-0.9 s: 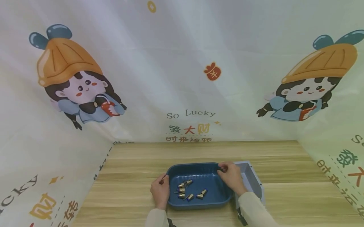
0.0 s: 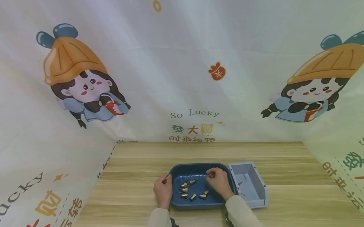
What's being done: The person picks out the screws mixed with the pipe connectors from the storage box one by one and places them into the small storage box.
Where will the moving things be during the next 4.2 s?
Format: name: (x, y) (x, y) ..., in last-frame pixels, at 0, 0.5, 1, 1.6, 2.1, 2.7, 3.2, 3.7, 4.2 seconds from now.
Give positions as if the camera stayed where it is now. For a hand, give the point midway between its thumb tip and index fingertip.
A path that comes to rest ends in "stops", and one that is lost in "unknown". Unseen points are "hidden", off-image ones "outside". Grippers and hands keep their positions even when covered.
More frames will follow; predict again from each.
right hand: (200, 171) (193, 175) (187, 178) (185, 180) (185, 179) (186, 179) stops

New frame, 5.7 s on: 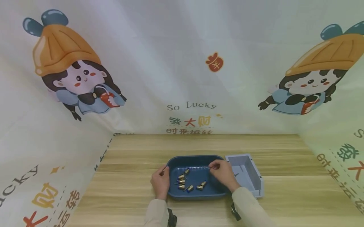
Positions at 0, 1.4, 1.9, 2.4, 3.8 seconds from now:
small dark metal screw: (206, 167) (234, 165) (235, 169) hidden hidden
right hand: (204, 164) (231, 163) (230, 165) (229, 167) (214, 160)

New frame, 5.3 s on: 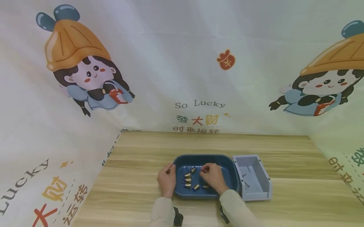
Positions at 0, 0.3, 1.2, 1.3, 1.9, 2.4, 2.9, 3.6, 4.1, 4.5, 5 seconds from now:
small dark metal screw: hidden hidden hidden hidden hidden hidden (193, 171) (196, 170) (200, 168) (202, 167) (208, 165)
right hand: (195, 168) (192, 167) (188, 170) (187, 170) (189, 172) (192, 173) (191, 169) (194, 167) (198, 165) (199, 163) (205, 162)

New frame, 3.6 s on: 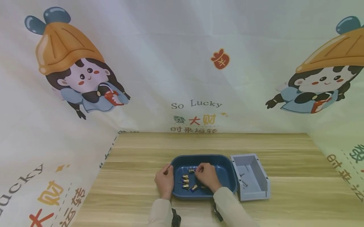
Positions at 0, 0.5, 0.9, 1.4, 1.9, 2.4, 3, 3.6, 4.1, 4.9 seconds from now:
small dark metal screw: (194, 170) (198, 168) (200, 167) (205, 165) (213, 163) (222, 161) (236, 161) (239, 166) (240, 167) hidden
right hand: (192, 168) (195, 166) (197, 164) (203, 162) (210, 160) (219, 159) (231, 159) (236, 162) stops

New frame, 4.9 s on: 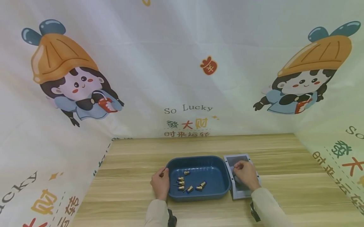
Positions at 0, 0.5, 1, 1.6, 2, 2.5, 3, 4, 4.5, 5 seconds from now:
right hand: (228, 165) (226, 161) (217, 158) (207, 160) (198, 166) (188, 172) (182, 178) (182, 181) stops

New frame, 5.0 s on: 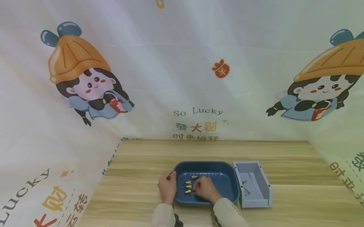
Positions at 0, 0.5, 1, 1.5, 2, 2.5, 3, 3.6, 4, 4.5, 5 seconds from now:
small dark metal screw: (189, 194) (192, 193) (195, 188) (197, 183) (204, 177) (216, 171) (231, 170) (242, 171) (242, 174) hidden hidden
right hand: (191, 186) (191, 186) (192, 182) (195, 178) (202, 172) (214, 169) (228, 167) (237, 168) (238, 171) (237, 167) (230, 163)

